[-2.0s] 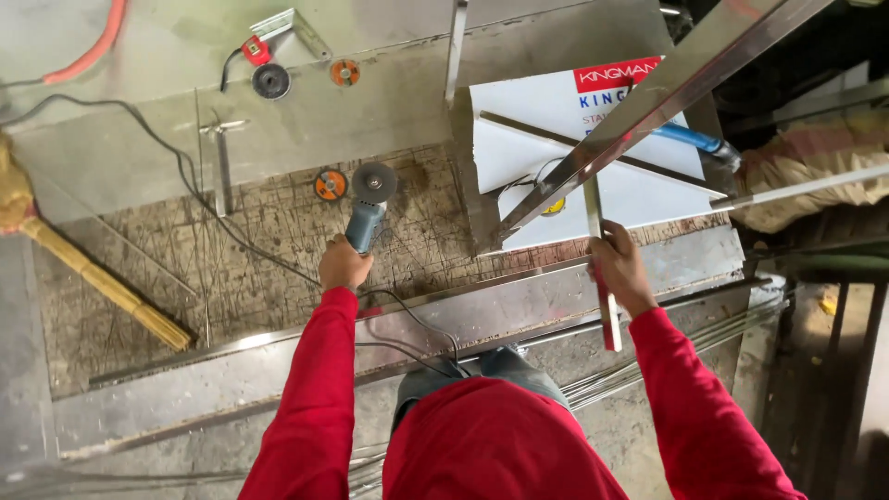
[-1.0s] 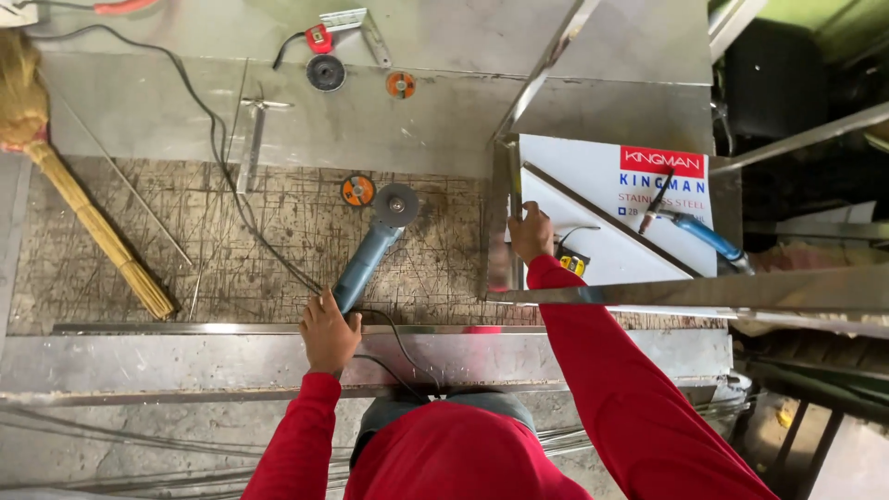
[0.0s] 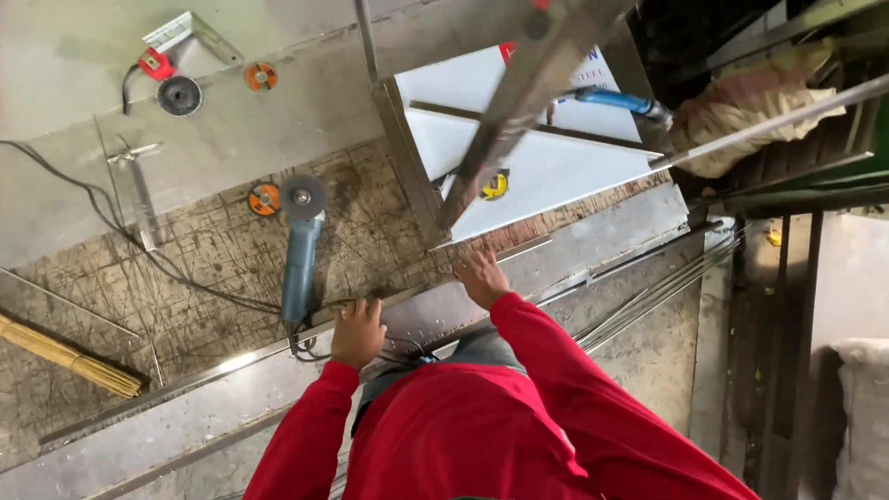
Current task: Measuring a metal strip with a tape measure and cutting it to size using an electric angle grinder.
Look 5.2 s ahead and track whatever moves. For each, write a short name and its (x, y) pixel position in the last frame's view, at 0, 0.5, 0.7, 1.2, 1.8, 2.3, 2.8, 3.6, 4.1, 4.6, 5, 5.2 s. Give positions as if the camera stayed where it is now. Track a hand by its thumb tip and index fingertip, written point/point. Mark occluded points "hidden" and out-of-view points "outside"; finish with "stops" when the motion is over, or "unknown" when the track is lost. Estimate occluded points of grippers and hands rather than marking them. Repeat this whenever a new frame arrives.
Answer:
yellow tape measure: (493, 185) (493, 185) (493, 185) (493, 185) (497, 180) (567, 253) (486, 280) (471, 279) (449, 290) (433, 294) (441, 309) (441, 309)
long steel strip: (322, 329) (438, 291) (450, 291) (466, 283) (476, 278) stops
left hand: (384, 326)/(377, 301) (374, 312)/(373, 310) (380, 308)/(378, 307) (404, 311)/(401, 302) (509, 203)/(513, 159) (598, 248)/(582, 235) (502, 290)/(501, 277) (486, 273)/(473, 279) (475, 299)/(454, 276) (465, 307)/(434, 282) (332, 283)/(282, 270) (331, 290)/(295, 290)
right hand: (460, 276)/(456, 268) (580, 253)/(581, 247) (587, 253)/(586, 242) (595, 241)/(594, 227) (561, 291)/(551, 280) (581, 241)/(565, 238) (655, 211)/(653, 209) (644, 213)/(650, 213) (583, 256)/(584, 234) (580, 262)/(582, 235) (557, 277)/(560, 252) (552, 285)/(555, 259)

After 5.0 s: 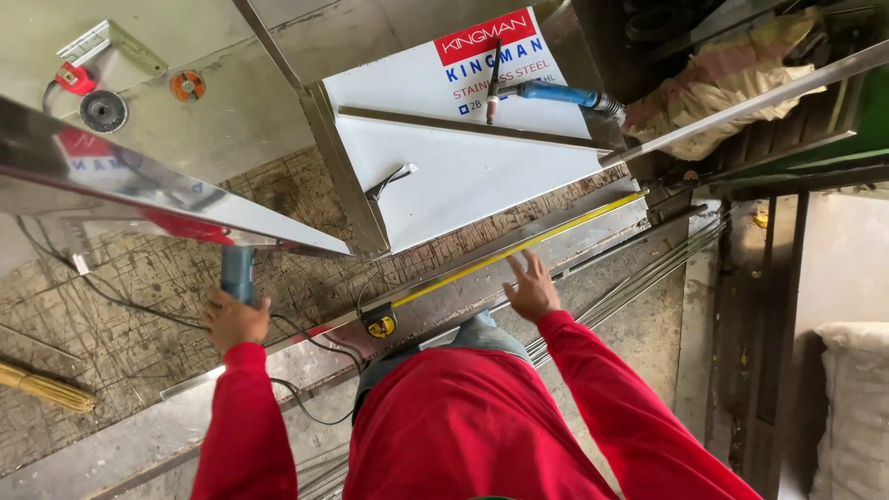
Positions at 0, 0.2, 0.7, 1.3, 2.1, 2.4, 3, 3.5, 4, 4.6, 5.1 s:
blue angle grinder: (239, 258) (239, 259) (273, 395) (566, 261) (698, 268) (703, 273) (686, 276) (671, 273) (615, 302) (607, 299) (605, 300)
yellow tape measure: (379, 322) (379, 322) (379, 322) (379, 322) (378, 314) (375, 318) (386, 301) (389, 295) (387, 298) stops
left hand: (268, 298)/(213, 288) (269, 304)/(233, 305) (258, 454)/(262, 438) (538, 326)/(529, 300) (399, 327)/(388, 298) (390, 324)/(389, 310) (397, 301)/(397, 295) stops
right hand: (504, 282)/(507, 255) (497, 291)/(499, 263) (473, 338)/(469, 331) (585, 253)/(562, 248) (746, 248)/(694, 237) (752, 260)/(697, 250) (734, 254)/(674, 259) (693, 243)/(657, 256) (604, 272)/(601, 279) (600, 271)/(596, 275) (596, 274)/(593, 274)

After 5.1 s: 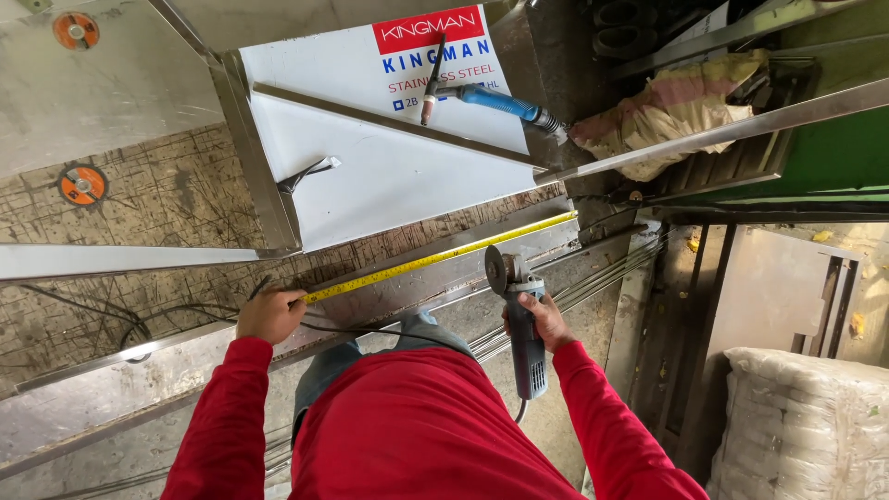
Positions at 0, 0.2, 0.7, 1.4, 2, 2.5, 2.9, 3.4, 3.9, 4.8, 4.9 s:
blue angle grinder: (522, 322) (522, 321) (498, 321) (477, 323) (477, 323) (477, 322) (476, 321) (476, 321) (475, 321) (481, 325) (488, 324)
right hand: (515, 296)/(514, 294) (510, 294)/(510, 290) (485, 293)/(490, 296) (462, 296)/(466, 299) (461, 294)/(467, 298) (460, 295)/(466, 298) (459, 294)/(465, 299) (460, 294)/(466, 297) (459, 296)/(464, 299) (468, 296)/(468, 299) (477, 298)/(476, 301)

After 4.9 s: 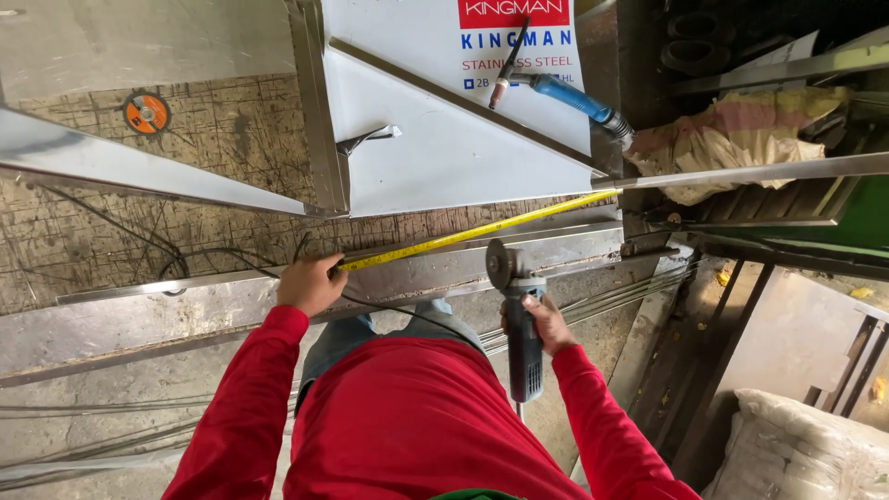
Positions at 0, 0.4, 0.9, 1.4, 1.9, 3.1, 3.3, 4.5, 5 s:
blue angle grinder: (521, 319) (547, 333) (551, 331) (538, 315) (525, 318) (518, 310) (516, 311) (511, 301) (517, 312)
yellow tape measure: (328, 271) (365, 255) (400, 193) (374, 171) stops
left hand: (345, 273)/(341, 260) (385, 260)/(379, 247) (417, 198)/(416, 180) (432, 256)/(430, 236) (445, 260)/(448, 249) stops
right hand: (515, 292)/(511, 294) (549, 316)/(532, 315) (547, 314)/(534, 311) (532, 291)/(529, 285) (513, 288)/(514, 288) (506, 281)/(508, 281) (502, 285)/(505, 284) (495, 281)/(498, 279) (505, 284)/(507, 280)

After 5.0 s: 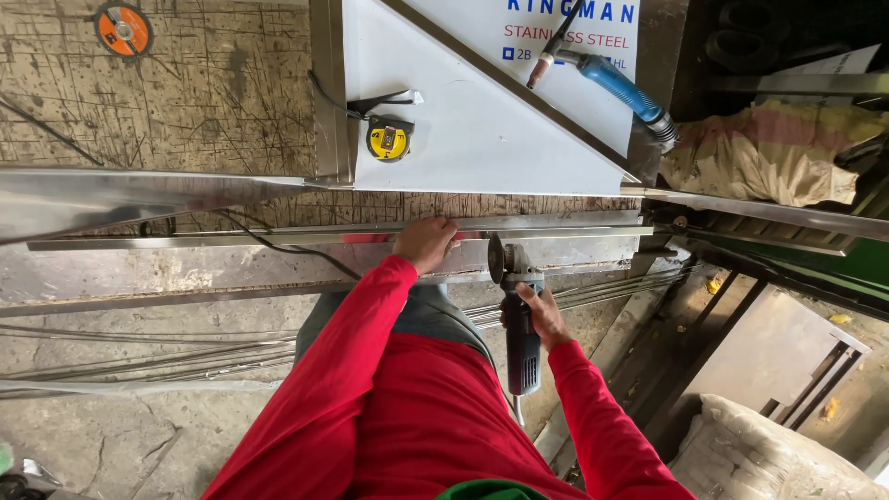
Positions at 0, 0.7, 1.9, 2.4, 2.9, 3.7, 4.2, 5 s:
right hand: (512, 284)/(513, 277) (509, 266)/(510, 260) (498, 283)/(502, 278) (497, 279)/(500, 273) (498, 282)/(502, 270) (497, 271)/(502, 261) (495, 286)/(499, 279) (492, 283)/(497, 276)

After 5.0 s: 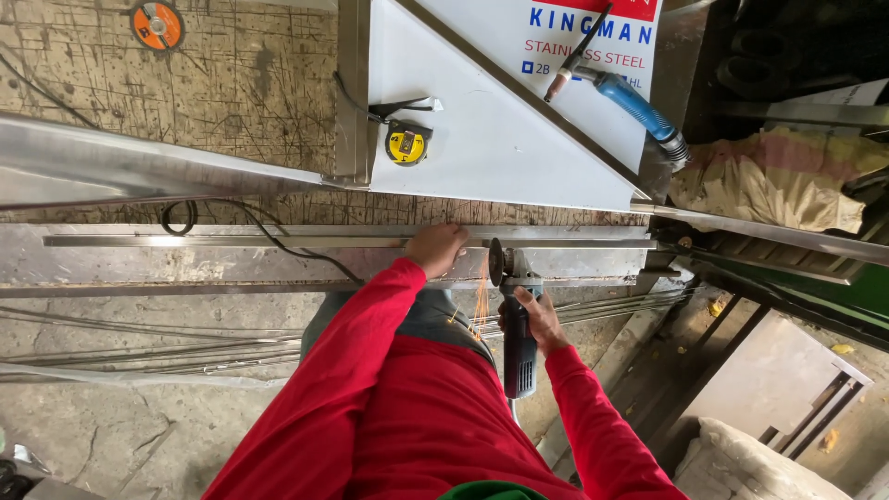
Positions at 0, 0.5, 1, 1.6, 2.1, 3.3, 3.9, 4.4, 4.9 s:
blue angle grinder: (518, 318) (520, 312) (520, 305) (518, 311) (526, 318) (515, 311) (514, 313) (556, 285) (408, 252)
long steel strip: (354, 242) (354, 241) (355, 241) (354, 243) (354, 243) (350, 241) (268, 241) (272, 227) (272, 227)
left hand: (459, 251)/(459, 245) (463, 253)/(463, 244) (462, 251)/(463, 244) (460, 247)/(465, 242) (461, 250)/(464, 241) (463, 251)/(465, 238) (460, 251)/(461, 244) (514, 290)/(505, 240) (391, 284)/(386, 256)
right hand: (504, 292)/(508, 286) (502, 286)/(509, 278) (505, 279)/(511, 266) (506, 286)/(509, 279) (523, 288)/(520, 287) (504, 286)/(505, 281) (504, 284)/(505, 284) (575, 272)/(552, 274) (550, 261)/(553, 238)

